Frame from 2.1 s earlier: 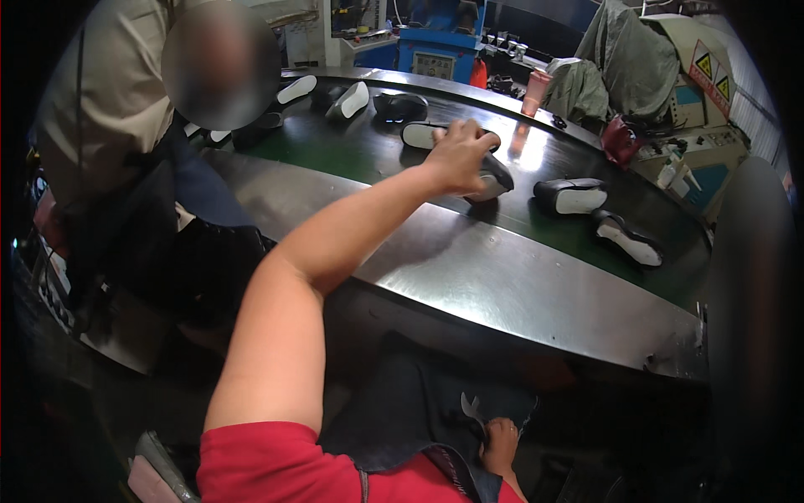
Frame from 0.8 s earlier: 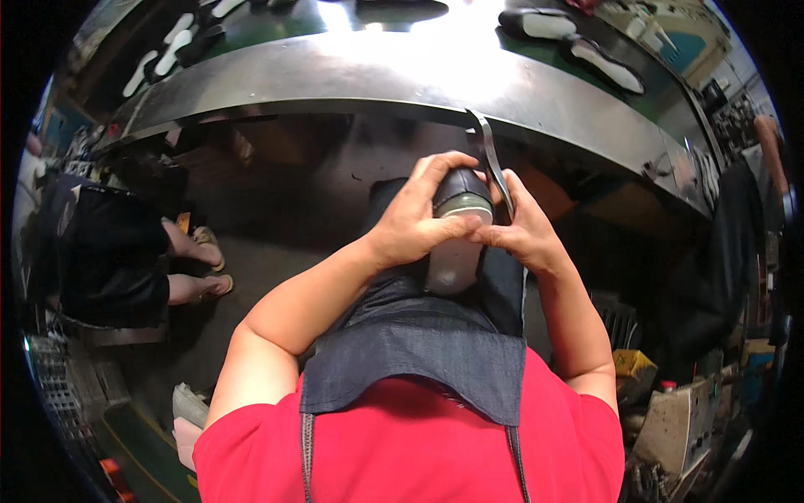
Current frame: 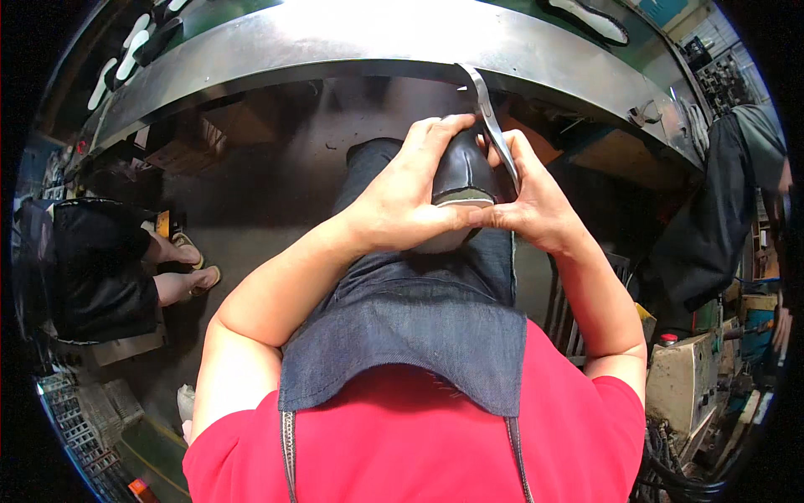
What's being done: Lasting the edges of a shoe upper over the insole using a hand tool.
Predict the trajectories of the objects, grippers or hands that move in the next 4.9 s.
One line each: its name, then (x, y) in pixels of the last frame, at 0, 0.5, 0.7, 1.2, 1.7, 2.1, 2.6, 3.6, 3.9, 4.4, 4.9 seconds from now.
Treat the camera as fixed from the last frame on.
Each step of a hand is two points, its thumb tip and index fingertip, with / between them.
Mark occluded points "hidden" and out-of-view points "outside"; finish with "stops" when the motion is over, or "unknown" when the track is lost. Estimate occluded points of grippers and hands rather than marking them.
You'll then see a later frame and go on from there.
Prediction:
metal lasting pliers: (489, 119) (479, 135) (471, 135) (507, 171) (507, 172) (518, 169) (476, 159) (481, 161) (471, 152) (479, 151) (462, 143)
black shoe with white insole: (460, 189) (456, 176) (450, 186) (447, 168) (452, 167) (460, 162) (442, 159) (439, 164) (436, 163) (436, 164) (434, 170)
left hand: (480, 222)/(471, 116) (470, 214)/(470, 151) (471, 192)/(470, 133) (466, 152)/(466, 101) (466, 152)/(470, 98) (476, 149)/(474, 100) (455, 132)/(456, 97) (447, 133)/(454, 99) (449, 132)/(459, 101) (444, 123)/(452, 91) (442, 129)/(438, 85)
right hand: (465, 218)/(492, 159) (461, 210)/(487, 180) (476, 187)/(486, 165) (505, 239)/(497, 208) (516, 231)/(503, 208) (533, 236)/(521, 209) (476, 192)/(472, 179) (488, 201)/(482, 190) (470, 180)/(468, 170) (490, 195)/(479, 178) (465, 167)/(463, 159)

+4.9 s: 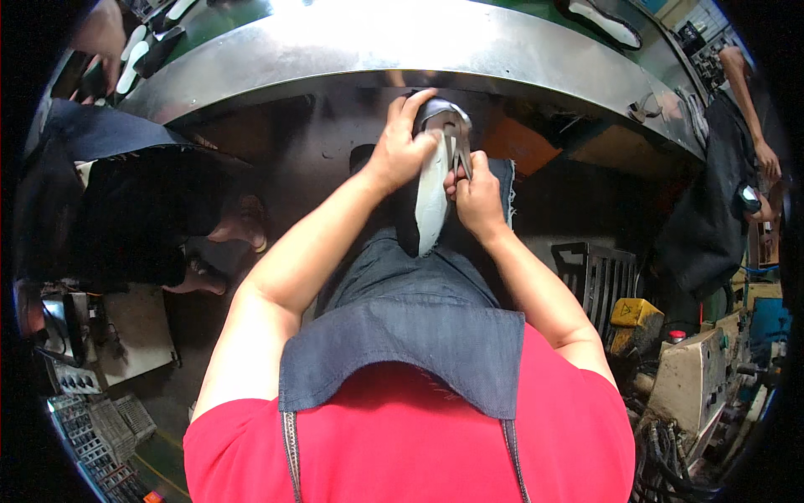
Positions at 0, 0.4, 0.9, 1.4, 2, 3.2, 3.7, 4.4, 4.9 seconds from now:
metal lasting pliers: (460, 148) (489, 162) (477, 166) (489, 180) (501, 182) (482, 175) (477, 219) (489, 227) (483, 190)
black shoe with white insole: (431, 179) (447, 199) (454, 195) (460, 190) stops
left hand: (437, 136)/(431, 91) (437, 182)/(436, 159) (442, 173)/(429, 157) (450, 182)/(435, 156) (471, 169)/(445, 149) (463, 184)/(448, 159) (447, 225)/(428, 169) (451, 190)/(438, 170) (450, 207)/(434, 169)
right hand: (464, 173)/(461, 165) (497, 213)/(483, 176) (514, 205)/(494, 192) (513, 204)/(510, 198) (522, 217)/(517, 208) (502, 207)/(494, 201) (503, 250)/(490, 240) (519, 262)/(510, 254) (503, 233)/(497, 223)

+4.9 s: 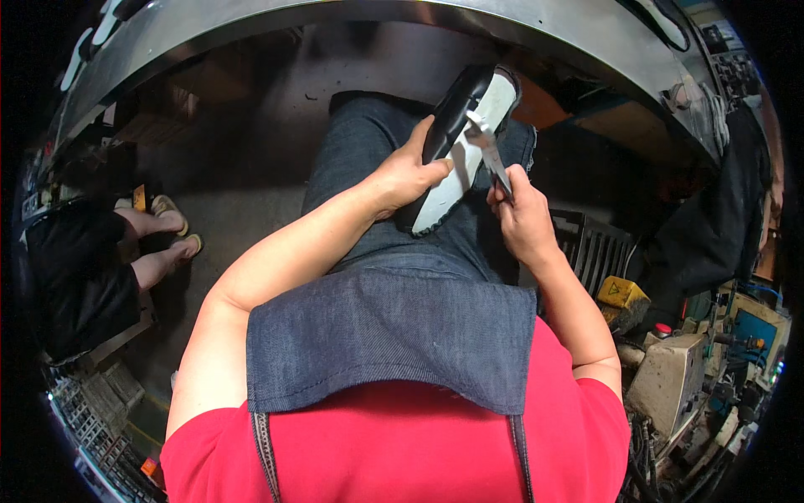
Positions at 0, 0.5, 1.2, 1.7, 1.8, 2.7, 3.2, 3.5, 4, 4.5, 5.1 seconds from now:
metal lasting pliers: (489, 151) (484, 153) (471, 193) (478, 191) (479, 191) (465, 175) (506, 186) (521, 169) (588, 75) (575, 63) (503, 172)
black shoe with white insole: (462, 148) (459, 148) (459, 147) (460, 149) (456, 149) (460, 146) (445, 147) (447, 141) (485, 172) (475, 162) (481, 154)
left hand: (450, 167)/(433, 120) (439, 197)/(430, 124) (439, 196)/(431, 126) (439, 198)/(435, 130) (440, 190)/(433, 131) (437, 203)/(438, 126) (447, 157)/(429, 136) (436, 139)/(458, 142) (447, 209)/(452, 141) (435, 143)/(437, 136) (465, 154)/(442, 123)
right hand: (506, 201)/(500, 189) (505, 200)/(499, 194) (508, 233)/(492, 216) (508, 221)/(506, 212) (509, 215)/(508, 207) (487, 216)/(486, 208) (500, 234)/(503, 226) (459, 213)/(496, 202) (553, 127)/(578, 125) (546, 100)/(570, 107) (532, 228)/(510, 199)

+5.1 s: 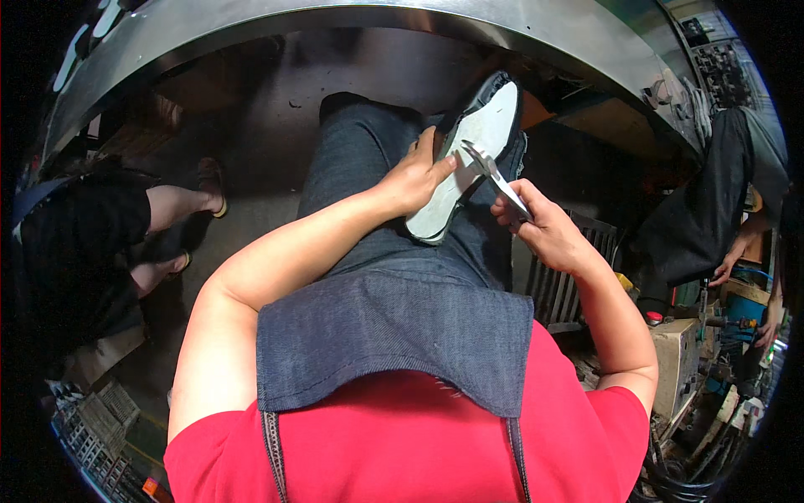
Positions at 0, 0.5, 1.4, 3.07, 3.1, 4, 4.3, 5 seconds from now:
metal lasting pliers: (494, 174) (487, 173) (487, 183) (502, 151) (502, 151) (500, 157) (500, 158) (504, 165)
left hand: (455, 158)/(430, 127) (453, 168)/(425, 130) (454, 162)/(428, 120) (470, 144)/(440, 113) (471, 145)/(442, 113) (470, 147)/(445, 117) (469, 149)/(447, 118) (485, 122)/(464, 117)
right hand: (523, 227)/(501, 200) (526, 213)/(506, 188) (510, 202)/(511, 191) (520, 192)/(516, 187) (516, 192)/(513, 188) (515, 199)/(509, 188) (510, 192)/(508, 185) (510, 208)/(507, 195)

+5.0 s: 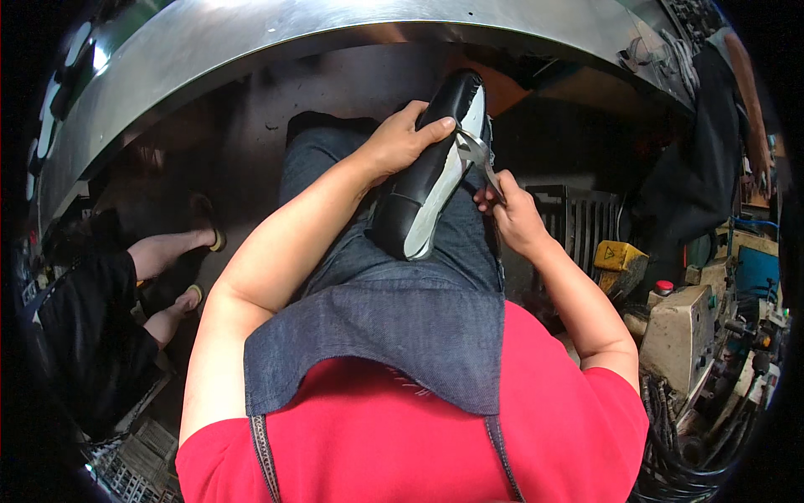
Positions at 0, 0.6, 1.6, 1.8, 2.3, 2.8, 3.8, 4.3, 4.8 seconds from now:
metal lasting pliers: (482, 160) (490, 150) (470, 150) (467, 159) (465, 140) (435, 194) (503, 189) (422, 192) (417, 184)
black shoe with white insole: (436, 167) (434, 168) (431, 167) (431, 166) (431, 166) (424, 161) (550, 5) outside outside
left hand: (451, 123)/(434, 117) (461, 142)/(433, 113) (443, 194)/(422, 108) (441, 195)/(417, 110) (447, 176)/(425, 113) (392, 114)/(422, 113) outside outside outside
right hand: (495, 203)/(489, 191) (501, 200)/(495, 181) (491, 186)/(489, 176) (493, 188)/(488, 180) (489, 171)/(482, 164) (471, 214)/(468, 205) (499, 222)/(499, 225) (452, 209)/(450, 196) (443, 206)/(442, 191)

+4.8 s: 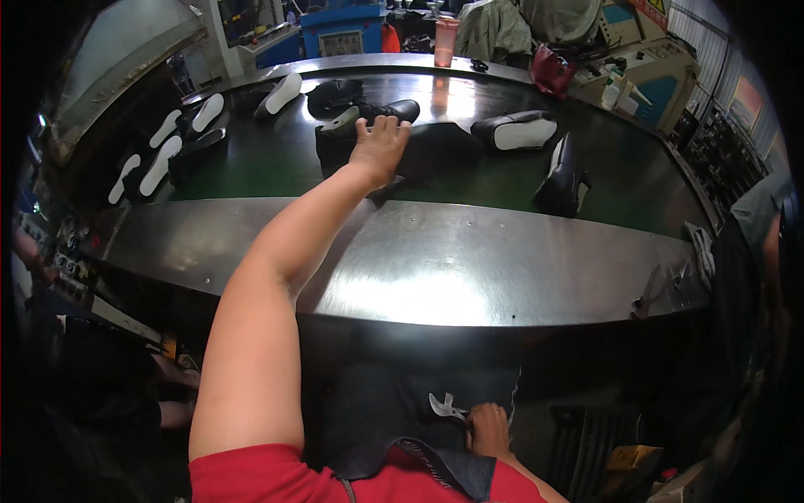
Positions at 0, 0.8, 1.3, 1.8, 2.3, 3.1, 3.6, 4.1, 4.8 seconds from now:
metal lasting pliers: (450, 410) (504, 348) (465, 379) (481, 380) (474, 421) (476, 403) (492, 368) (485, 393) (488, 382)
black shoe with white insole: (427, 156) (436, 472) (430, 473) (427, 469) (414, 465) (419, 457) (442, 418) (451, 418) (459, 401)
left hand: (390, 166)/(405, 125) (408, 382)/(427, 405) (432, 444)/(424, 366) (439, 450)/(441, 414) (436, 398)/(431, 359) (444, 391)/(443, 364) (445, 395)/(423, 356) (443, 391)/(429, 363) (453, 393)/(440, 360)
right hand: (468, 429)/(468, 419) (475, 428)/(485, 364) (442, 452)/(455, 397) (436, 444)/(462, 403) (480, 470)/(468, 448) (480, 438)/(472, 435) (483, 401)/(479, 395) (499, 427)/(490, 417) (504, 399)/(504, 395)

